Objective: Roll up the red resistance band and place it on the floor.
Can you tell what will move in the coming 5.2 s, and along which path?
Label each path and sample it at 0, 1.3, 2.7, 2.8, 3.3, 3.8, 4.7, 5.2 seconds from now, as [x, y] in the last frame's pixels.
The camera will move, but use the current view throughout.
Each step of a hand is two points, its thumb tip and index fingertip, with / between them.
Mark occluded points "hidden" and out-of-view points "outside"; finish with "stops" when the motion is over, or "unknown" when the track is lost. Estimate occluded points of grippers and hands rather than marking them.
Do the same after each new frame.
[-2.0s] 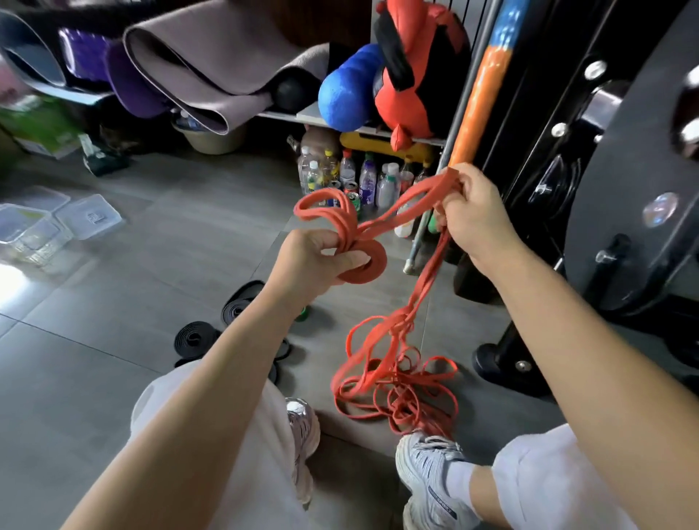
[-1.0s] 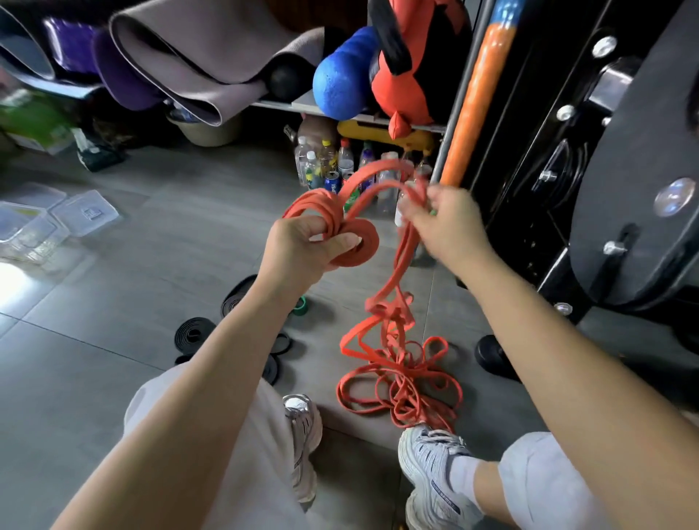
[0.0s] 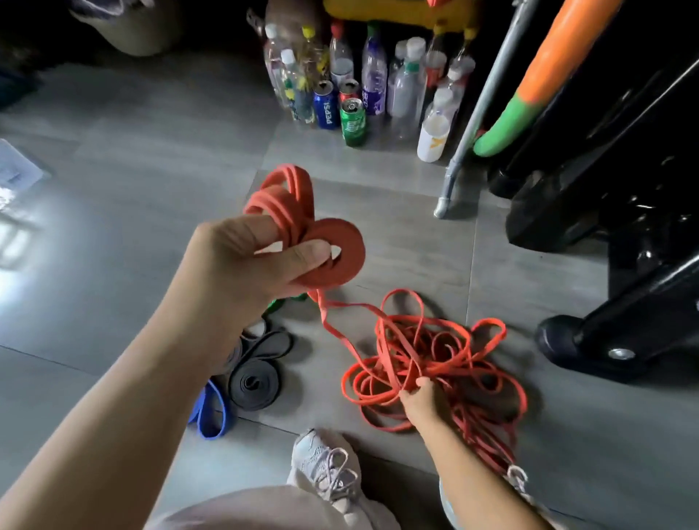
red resistance band: [325, 249] [326, 241] [274, 247] [274, 243] [396, 389] [418, 433] [506, 425] [466, 467]
tangled red resistance band: [437, 372] [431, 384] outside outside outside stops
left hand: [348, 267]/[323, 250] [332, 239]/[316, 259] [288, 243]/[256, 260] [283, 239]/[245, 249] [400, 394]/[371, 363] [410, 424]/[379, 395] [514, 424]/[508, 366] [490, 486]/[503, 470]
right hand: [399, 393]/[407, 395] [424, 369]/[420, 354] outside outside [517, 342]/[509, 262] [437, 503]/[423, 441] [579, 462]/[561, 427] [512, 461]/[496, 428]

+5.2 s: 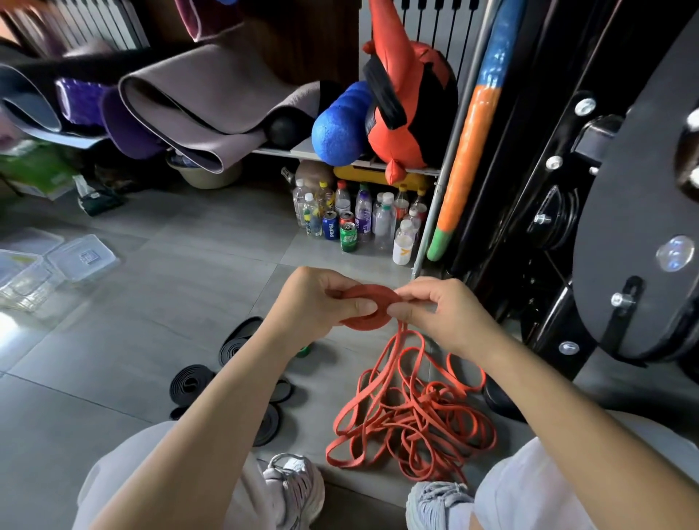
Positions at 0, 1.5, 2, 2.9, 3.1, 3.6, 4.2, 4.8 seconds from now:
red resistance band: [369, 306] [387, 283] [381, 305] [384, 326] [381, 327] [379, 282] [384, 327] [384, 276]
left hand: [374, 309]/[373, 296] [376, 288]/[376, 278] [372, 299]/[378, 282] [383, 320]/[389, 307] [376, 321]/[384, 312] [361, 282]/[369, 271] [376, 316]/[382, 303] [364, 278]/[370, 265]
right hand: [383, 311]/[377, 299] [398, 297]/[396, 281] [391, 318]/[387, 302] [394, 328]/[383, 316] [388, 335]/[381, 321] [399, 302]/[396, 279] [386, 323]/[379, 310] [402, 291]/[403, 265]

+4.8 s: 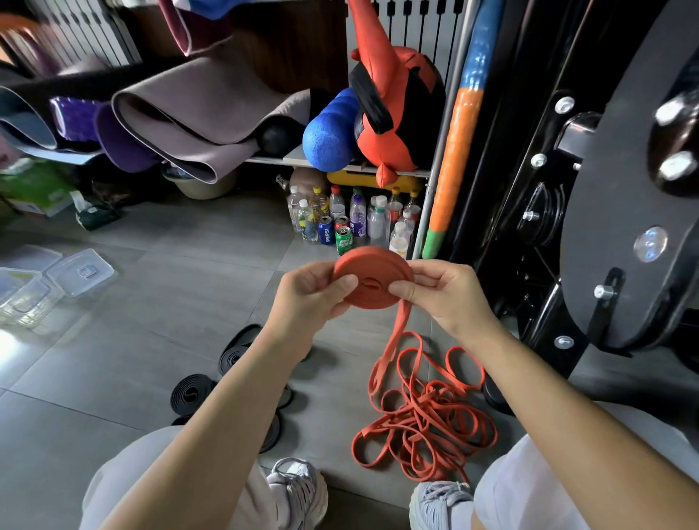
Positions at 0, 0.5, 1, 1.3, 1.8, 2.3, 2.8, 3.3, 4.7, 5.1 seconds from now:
red resistance band: [372, 278] [372, 307] [374, 317] [370, 316] [360, 275] [378, 317] [373, 331] [360, 282] [364, 290] [377, 335]
left hand: [353, 280]/[358, 268] [365, 293]/[365, 265] [361, 305]/[369, 291] [359, 313]/[364, 298] [346, 278]/[351, 267] [376, 315]/[387, 287] [363, 328]/[368, 316] [345, 288]/[350, 270] [349, 293]/[348, 278] [365, 326]/[373, 296]
right hand: [390, 292]/[390, 266] [385, 315]/[377, 300] [385, 320]/[380, 309] [379, 318]/[375, 305] [382, 298]/[381, 277] [379, 319]/[374, 310] [380, 332]/[376, 318] [390, 301]/[389, 282] [380, 305]/[382, 290] [373, 335]/[378, 327]

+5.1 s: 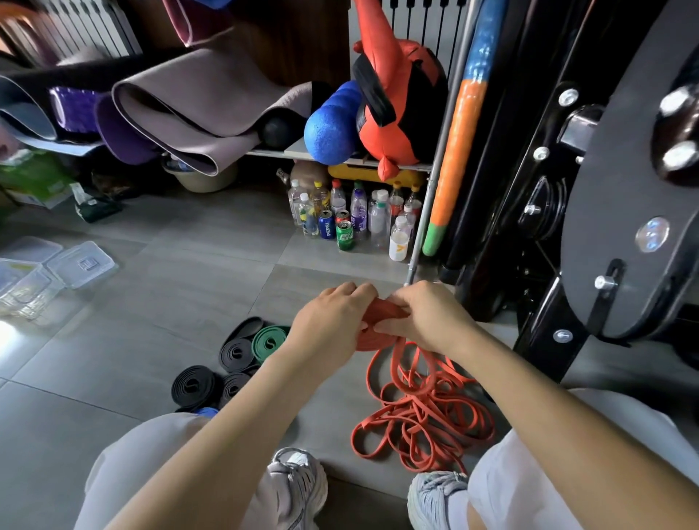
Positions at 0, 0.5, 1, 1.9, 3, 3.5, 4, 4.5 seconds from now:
red resistance band: [378, 325] [328, 270] [309, 267] [341, 303] [375, 321] [369, 294] [373, 280] [396, 322]
left hand: [366, 316]/[375, 286] [311, 265]/[303, 244] [294, 261]/[283, 244] [324, 293]/[323, 269] [361, 289]/[367, 286] [352, 279]/[354, 265] [348, 272]/[354, 264] [387, 313]/[390, 279]
right hand: [374, 324]/[380, 317] [409, 308]/[410, 300] [402, 292]/[410, 284] [387, 311]/[408, 298] [393, 316]/[390, 302] [395, 307]/[393, 291] [399, 294]/[397, 275] [394, 317]/[390, 308]

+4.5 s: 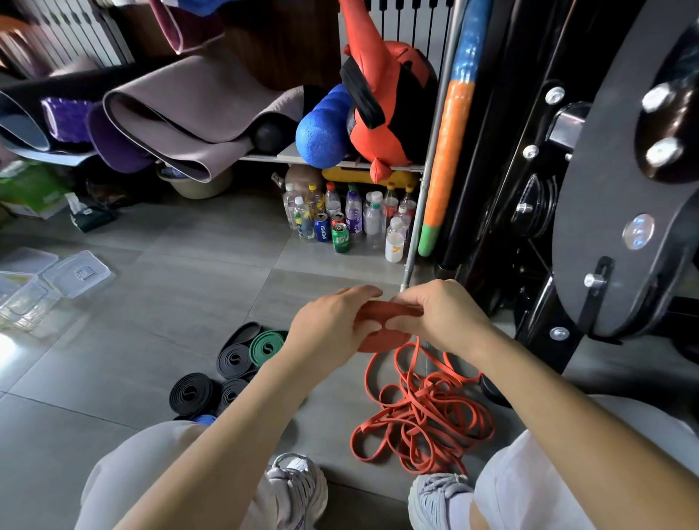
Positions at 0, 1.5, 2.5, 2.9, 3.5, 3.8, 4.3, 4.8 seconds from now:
red resistance band: [384, 326] [317, 321] [300, 419] [298, 416] [304, 410] [305, 419] stops
tangled red resistance band: [424, 415] [424, 415] [424, 415] [424, 415] [432, 410] [411, 399] [427, 383] [445, 374]
left hand: [377, 316]/[380, 282] [311, 312]/[310, 312] [274, 436]/[275, 422] [288, 433]/[289, 431] [306, 412]/[301, 412] [340, 363]/[335, 358] [419, 307]/[413, 302] [407, 208]/[420, 208]
right hand: [385, 320]/[381, 311] [322, 317]/[339, 295] [302, 412]/[306, 396] [303, 408]/[305, 391] [389, 416]/[395, 410] [394, 352]/[396, 358] [435, 288]/[443, 307] [443, 368]/[450, 366]

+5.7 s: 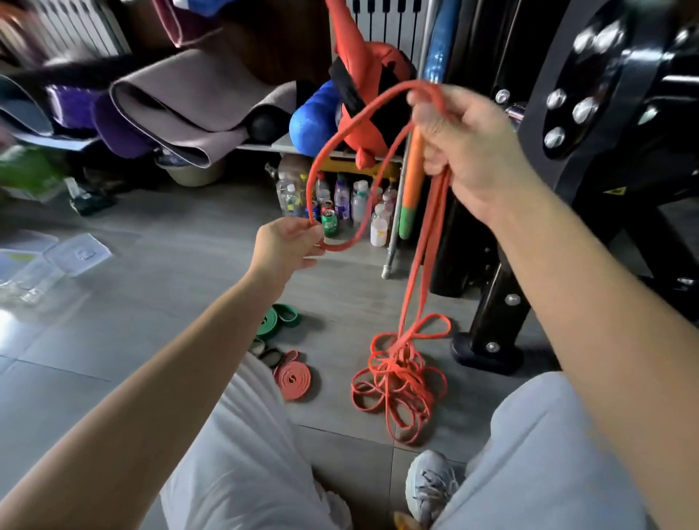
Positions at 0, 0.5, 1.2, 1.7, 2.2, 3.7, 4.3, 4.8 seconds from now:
tangled red resistance band: [415, 251] [394, 277] [379, 304] [371, 292] [384, 307] [367, 282] [374, 320] [369, 327]
left hand: [322, 226]/[321, 224] [383, 258]/[397, 270] [329, 217]/[334, 235] [329, 235]/[334, 247] [363, 254]/[396, 278] [335, 240]/[342, 246] [353, 292]/[349, 267] [346, 271]/[356, 239]
right hand: [412, 109]/[407, 105] [397, 139]/[380, 145] [387, 335]/[391, 344] [388, 239]/[380, 239] [371, 249]/[369, 244] [404, 214]/[401, 217] [419, 286]/[425, 297] [376, 287]/[379, 269]

